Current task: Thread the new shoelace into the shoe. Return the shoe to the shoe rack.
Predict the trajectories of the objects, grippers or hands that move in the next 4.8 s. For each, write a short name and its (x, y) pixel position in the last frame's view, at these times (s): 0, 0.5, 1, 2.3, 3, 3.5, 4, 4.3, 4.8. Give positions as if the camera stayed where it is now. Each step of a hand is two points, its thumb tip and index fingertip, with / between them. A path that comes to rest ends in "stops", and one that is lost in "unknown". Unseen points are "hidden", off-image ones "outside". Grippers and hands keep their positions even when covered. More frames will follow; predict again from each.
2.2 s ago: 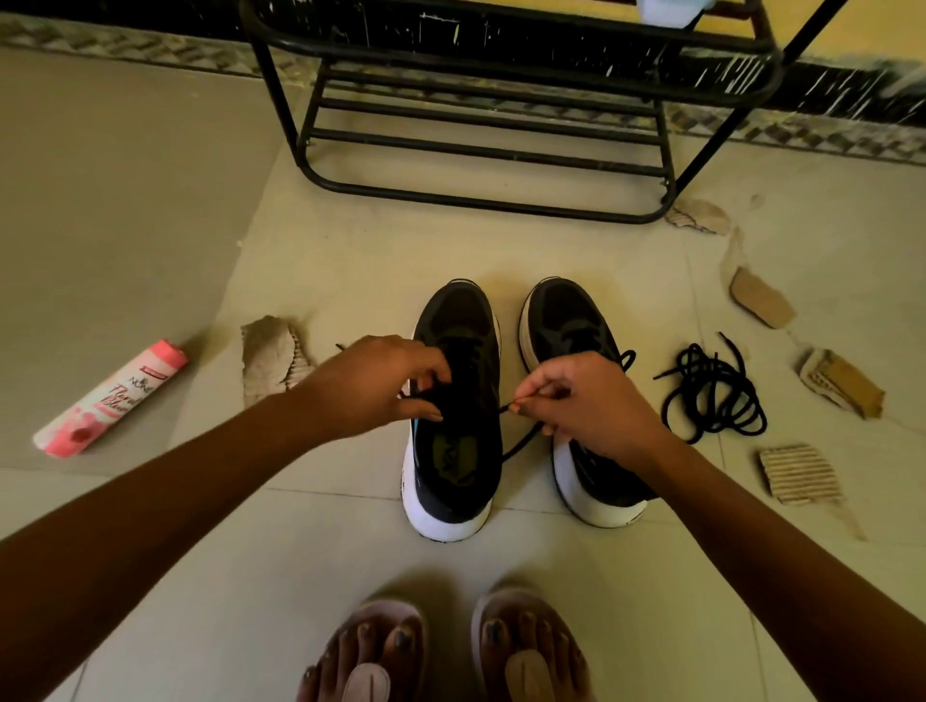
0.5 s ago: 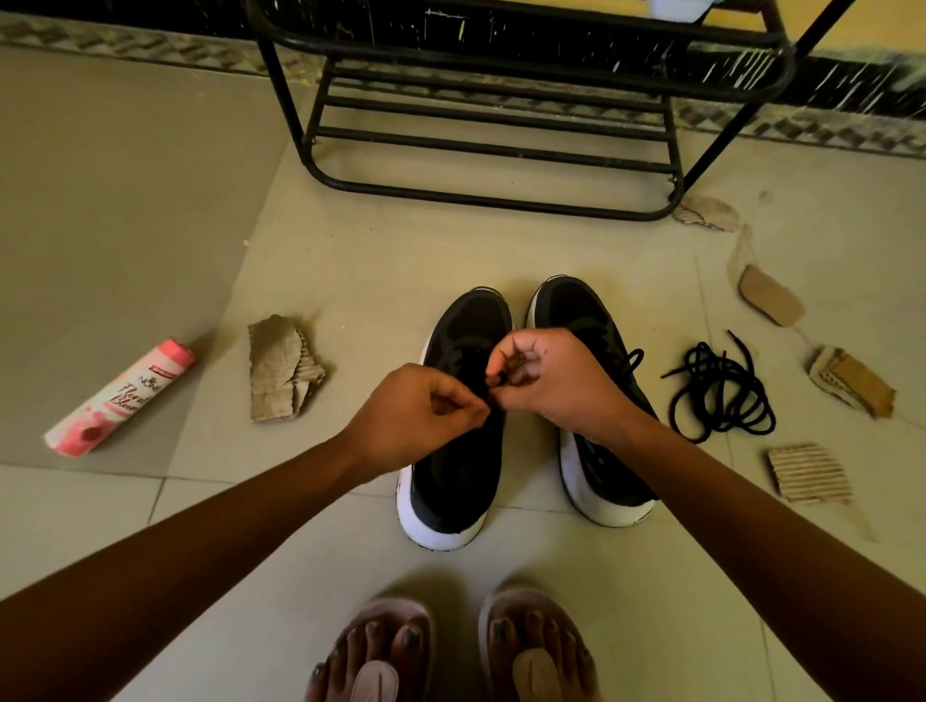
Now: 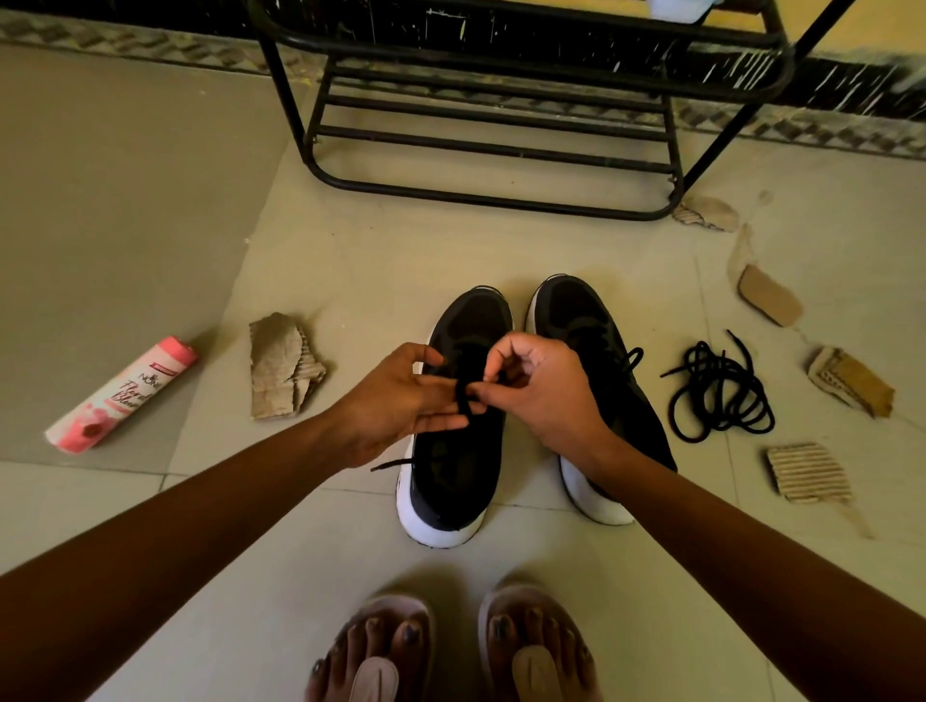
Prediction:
black sneaker with white sole: (454, 420) (440, 412) (436, 410) (442, 410) (460, 407) (460, 414) (486, 301) (540, 96) outside
black sneaker with white sole: (596, 400) (596, 400) (596, 400) (595, 402) (556, 412) (553, 419) (648, 312) (826, 87) outside
black sneaker lace: (464, 392) (446, 388) (443, 391) (456, 385) (470, 372) (469, 369) (514, 207) outside outside
left hand: (464, 388)/(452, 359) (420, 380)/(405, 358) (378, 366)/(367, 351) (429, 442)/(416, 357) (470, 436)/(435, 357) (440, 434)/(433, 357) (455, 302)/(478, 182) outside outside
right hand: (472, 386)/(486, 375) (474, 400)/(491, 393) (492, 419)/(496, 413) (599, 445)/(621, 366) (574, 450)/(589, 387) (580, 449)/(584, 401) (705, 339)/(688, 262) outside outside

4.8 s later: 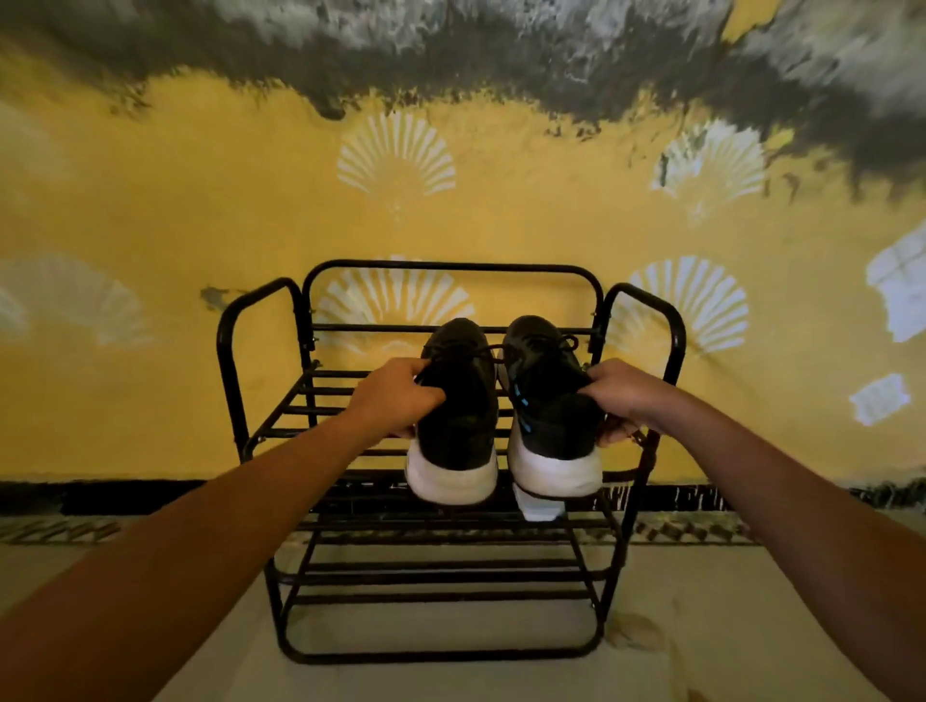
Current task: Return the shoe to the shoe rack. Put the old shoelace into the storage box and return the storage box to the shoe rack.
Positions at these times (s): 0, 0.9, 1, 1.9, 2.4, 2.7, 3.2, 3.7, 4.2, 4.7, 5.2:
black sneaker with white sole: (456, 412) (473, 399) (477, 393) (474, 391) (474, 391) (474, 391) (474, 391) (474, 391) (474, 391) hidden hidden
small white plastic box: (540, 507) (540, 507) (540, 507) (540, 494) (476, 588) outside outside outside outside outside outside
translucent blue lid: (538, 499) (538, 499) (538, 499) (539, 486) (476, 583) (457, 697) outside outside outside outside outside
left hand: (441, 392)/(448, 368) (455, 352)/(452, 348) (460, 352)/(457, 333) (475, 574)/(491, 560) (479, 543)/(452, 516) (466, 654)/(448, 602) outside outside outside outside outside
right hand: (576, 398)/(570, 409) (556, 350)/(566, 354) (562, 343)/(563, 347) (546, 493)/(551, 505) (491, 598)/(500, 587) (476, 692)/(456, 689) outside outside outside outside outside

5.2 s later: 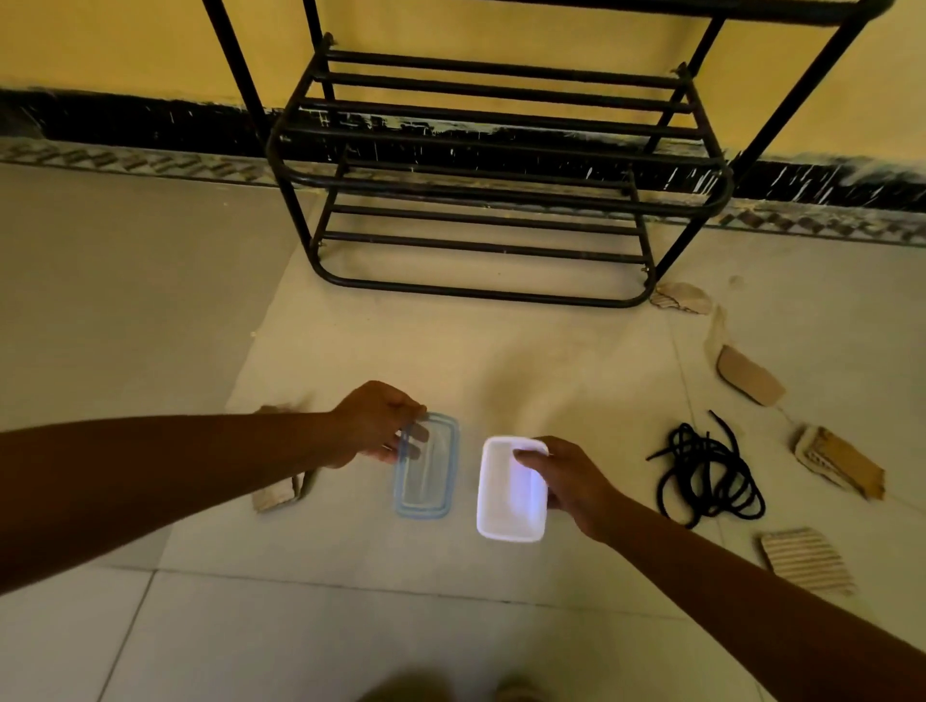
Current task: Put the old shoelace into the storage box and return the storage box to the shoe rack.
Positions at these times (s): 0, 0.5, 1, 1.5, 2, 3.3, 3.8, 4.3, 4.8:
bundled black shoelace: (708, 472) (708, 472) (708, 472) (708, 472) (698, 464) (503, 442) (505, 408) (503, 390) (487, 449)
small white plastic box: (512, 489) (482, 480) stops
left hand: (419, 410)/(426, 423) (408, 444)/(415, 430) (481, 445)/(498, 432) (663, 445)/(673, 431) (648, 458)/(648, 437) (489, 453)/(483, 431) (513, 471)/(520, 417) (530, 470)/(545, 452) (467, 443)/(460, 417)
right hand: (515, 454)/(512, 453) (487, 457)/(488, 438) (544, 430)/(541, 418) (734, 448)/(731, 430) (677, 475)/(703, 450) (518, 436)/(520, 419) (520, 387)/(524, 365) (520, 351)/(527, 325) (519, 440)/(516, 430)

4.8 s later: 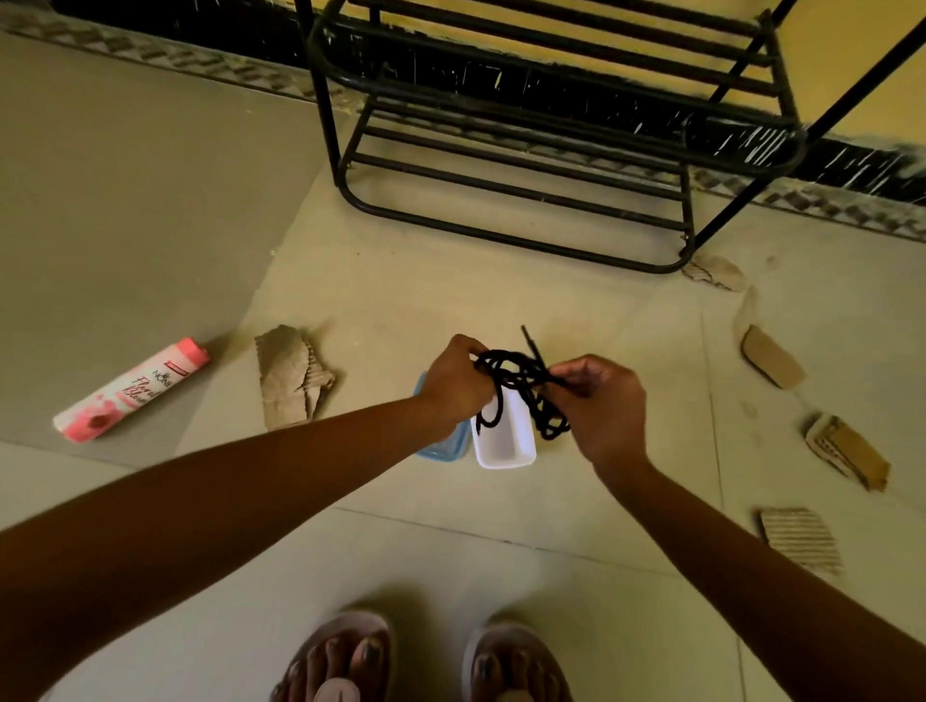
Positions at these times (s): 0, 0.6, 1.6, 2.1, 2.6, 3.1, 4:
bundled black shoelace: (521, 385) (500, 420) (498, 406) (505, 402) (515, 407) (509, 416) (508, 436)
left hand: (491, 384)/(486, 358) (484, 391)/(504, 392) (484, 416)/(469, 413) (468, 412)/(492, 408) (492, 409)/(494, 378) (495, 410)/(488, 396) (443, 458)/(472, 462)
right hand: (545, 386)/(548, 373) (518, 415)/(514, 415) (520, 441)/(519, 428) (514, 436)/(511, 433) (533, 393)/(532, 364) (525, 408)/(515, 407) (531, 404)/(524, 407)

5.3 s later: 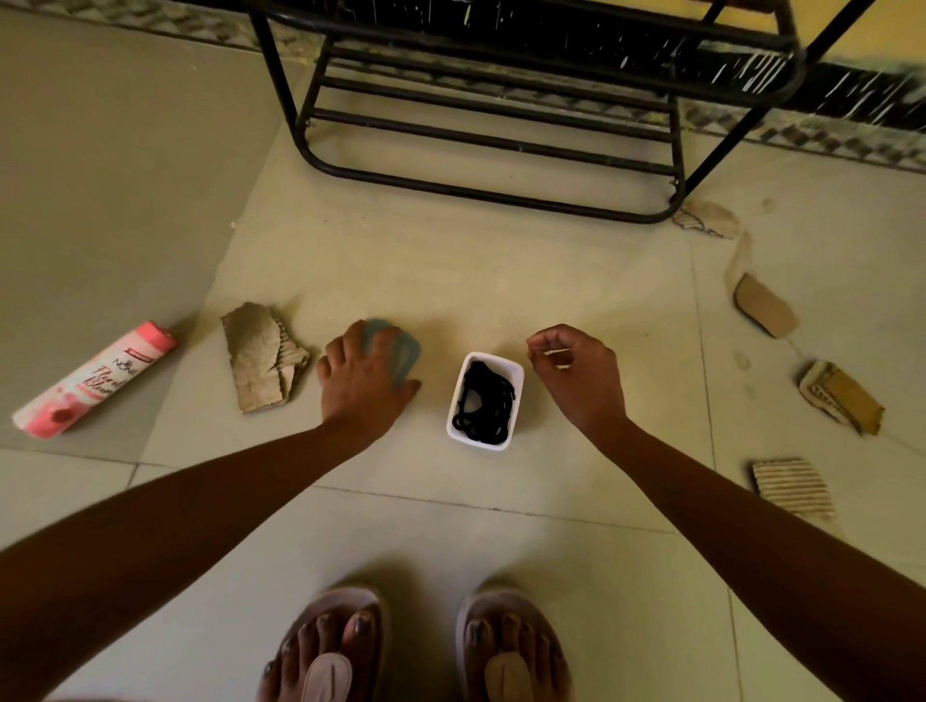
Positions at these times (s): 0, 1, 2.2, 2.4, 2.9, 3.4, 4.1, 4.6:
bundled black shoelace: (485, 402) (481, 410) (481, 396) (489, 375) (484, 360) (489, 351) (499, 316) (559, 196)
small white plastic box: (486, 401) (481, 413) (481, 395) (489, 375) (486, 359) (489, 351) (498, 319) (553, 209)
translucent blue lid: (383, 359) (481, 409) (481, 392) (488, 373) (485, 356) (488, 349) (499, 315) (558, 197)
left hand: (416, 383)/(389, 327) (474, 396)/(462, 371) (478, 339)/(473, 363) (486, 351)/(481, 371) (480, 349)/(475, 364) (480, 354)/(476, 361) (486, 346)/(484, 342) (541, 250)/(524, 151)
right hand: (538, 353)/(527, 348) (497, 379)/(503, 369) (490, 351)/(486, 359) (501, 342)/(501, 351) (493, 358)/(491, 362) (489, 379)/(489, 371) (503, 349)/(501, 345) (560, 228)/(581, 196)

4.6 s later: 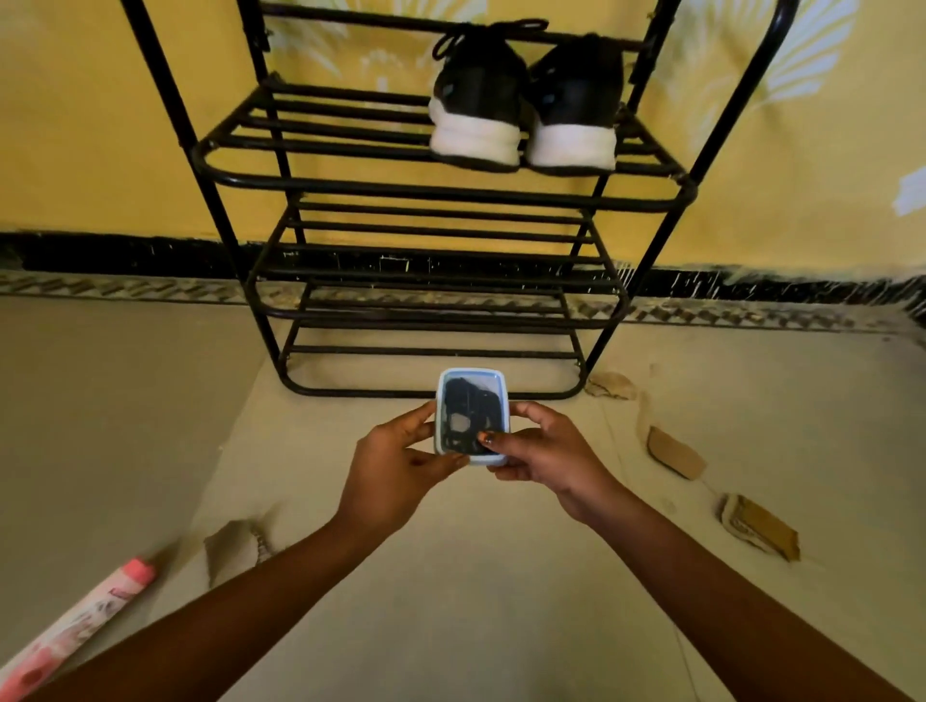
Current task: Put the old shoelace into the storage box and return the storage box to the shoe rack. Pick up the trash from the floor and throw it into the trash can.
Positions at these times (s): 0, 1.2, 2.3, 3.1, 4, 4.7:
bundled black shoelace: (472, 415) (528, 241) (544, 235) hidden hidden (528, 248)
small white plastic box: (472, 420) (527, 257) (545, 249) (531, 256) stops
translucent blue lid: (472, 415) (527, 248) (544, 242) (531, 244) stops
pink and white bottle: (72, 631) (72, 631) (72, 631) (72, 631) (139, 536) (484, 426)
crumpled cardboard piece: (236, 554) (236, 554) (236, 554) (236, 554) (243, 535) (640, 450)
left hand: (465, 455)/(444, 387) (525, 257)/(517, 245) (495, 280)/(484, 256) (133, 540)/(126, 501) (155, 546)/(106, 528) (499, 434)/(486, 390)
right hand: (478, 435)/(492, 404) (544, 246)/(541, 250) (541, 247)/(551, 245) (220, 473)/(230, 458) (259, 550)/(262, 550) (633, 453)/(652, 437)

